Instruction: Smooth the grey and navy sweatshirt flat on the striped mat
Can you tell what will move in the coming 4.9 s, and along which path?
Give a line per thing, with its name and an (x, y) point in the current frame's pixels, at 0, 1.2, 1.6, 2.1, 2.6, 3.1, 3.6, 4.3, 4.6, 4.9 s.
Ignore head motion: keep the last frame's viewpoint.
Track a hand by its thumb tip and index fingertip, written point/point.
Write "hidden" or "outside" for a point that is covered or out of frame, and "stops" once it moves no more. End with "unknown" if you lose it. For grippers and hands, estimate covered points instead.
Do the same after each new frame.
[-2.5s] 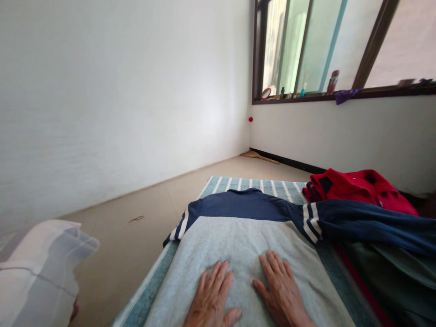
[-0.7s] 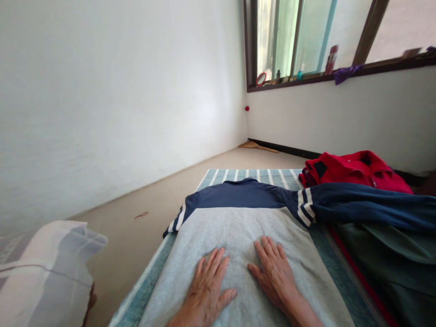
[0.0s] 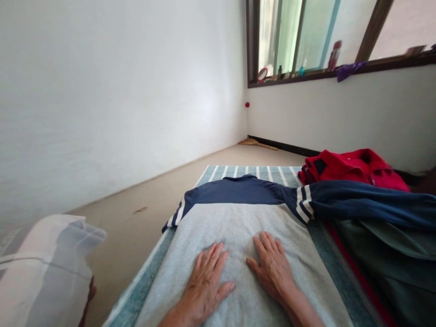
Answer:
grey and navy sweatshirt: (238, 244) (240, 242) (240, 243) (240, 242) (238, 238) (242, 238) (245, 236) (243, 230) (242, 229) (241, 227)
left hand: (228, 284)/(228, 255) (250, 226)/(246, 214) (252, 226)/(247, 214) (250, 227)/(247, 215) (252, 228)/(247, 215) (253, 226)/(247, 216) (231, 207)/(222, 200) (223, 198)/(214, 196) (211, 188)/(209, 188) (204, 187)/(202, 188)
right hand: (250, 258)/(254, 239) (250, 258)/(253, 238) (251, 258)/(254, 236) (242, 285)/(241, 243) (271, 213)/(279, 202) unknown

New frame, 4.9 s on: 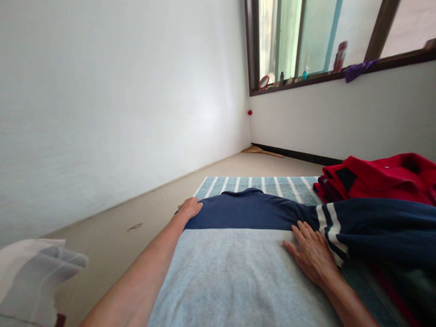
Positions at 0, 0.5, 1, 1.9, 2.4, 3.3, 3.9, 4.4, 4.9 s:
grey and navy sweatshirt: (245, 262) (242, 262) (242, 264) (248, 253) (240, 246) (242, 247) (243, 248) (243, 250) (243, 254)
left hand: (201, 204)/(199, 205) (199, 213)/(202, 209) (194, 206)/(199, 202) (235, 206)/(236, 202) (286, 215)/(283, 204) (287, 215)/(284, 206) (284, 216)/(281, 213) (286, 215)/(284, 207) (289, 216)/(286, 207)
right hand: (287, 241)/(293, 227) (287, 243)/(293, 228) (288, 243)/(294, 228) (286, 238)/(291, 224) (286, 238)/(289, 223) (286, 199)/(294, 202) (288, 208)/(289, 207) (293, 199)/(294, 199) (293, 199)/(294, 198)

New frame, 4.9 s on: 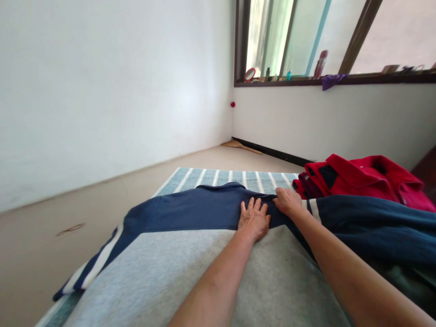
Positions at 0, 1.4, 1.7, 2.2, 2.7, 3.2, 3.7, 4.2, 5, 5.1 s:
grey and navy sweatshirt: (217, 262) (220, 260) (221, 262) (221, 266) (219, 270) (220, 270) (219, 272) (218, 272) (217, 268) (216, 269)
left hand: (270, 216)/(267, 206) (250, 201)/(254, 194) (243, 205)/(246, 201) (203, 215)/(193, 205) (190, 217)/(179, 207) (182, 224)/(173, 211) stops
right hand: (274, 197)/(275, 196) (269, 216)/(266, 210) (268, 217)/(266, 211) (268, 219)/(266, 213) (268, 219)/(267, 213) (268, 219)/(267, 213) (268, 219)/(267, 213) (268, 219)/(268, 213) (268, 221)/(267, 214) (267, 227)/(266, 216)

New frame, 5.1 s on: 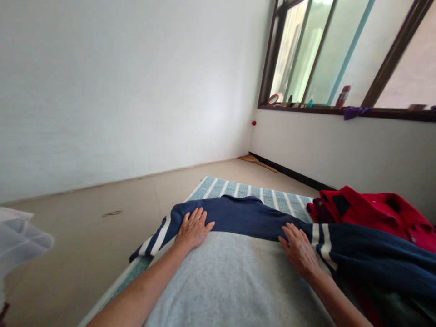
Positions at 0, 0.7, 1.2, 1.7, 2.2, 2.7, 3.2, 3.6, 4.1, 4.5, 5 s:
grey and navy sweatshirt: (236, 264) (236, 278) (232, 292) (235, 298) (238, 299) (237, 300) (240, 317) (240, 324) outside stops
left hand: (212, 222)/(206, 212) (210, 215)/(207, 209) (191, 261)/(189, 244) (192, 261)/(190, 244) (193, 257)/(193, 241) (194, 253)/(192, 237) (177, 302)/(175, 270) (176, 307)/(176, 276) stops
right hand: (282, 238)/(282, 229) (293, 263)/(293, 251) (293, 264)/(292, 253) (294, 264)/(293, 253) (293, 260)/(293, 251) (308, 310)/(310, 286) (309, 313)/(311, 289) (310, 314)/(311, 292) (309, 311)/(310, 293) stops

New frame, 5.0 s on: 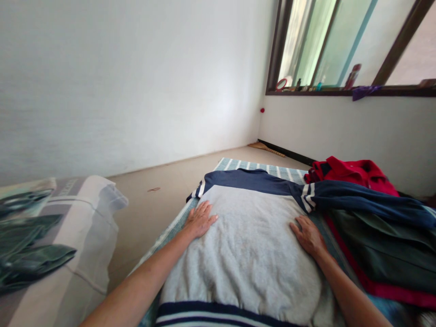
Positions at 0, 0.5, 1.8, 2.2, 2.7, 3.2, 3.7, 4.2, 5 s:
left hand: (216, 216)/(212, 207) (216, 215)/(211, 206) (210, 209)/(208, 202) (198, 229)/(199, 218) (193, 228)/(191, 227) unknown
right hand: (291, 224)/(294, 220) (291, 223)/(294, 219) (293, 222)/(294, 220) (294, 225)/(294, 222) (308, 227)/(309, 223) (323, 247)/(324, 242) (328, 272)/(328, 269) (331, 281)/(332, 278) (331, 290)/(335, 284)

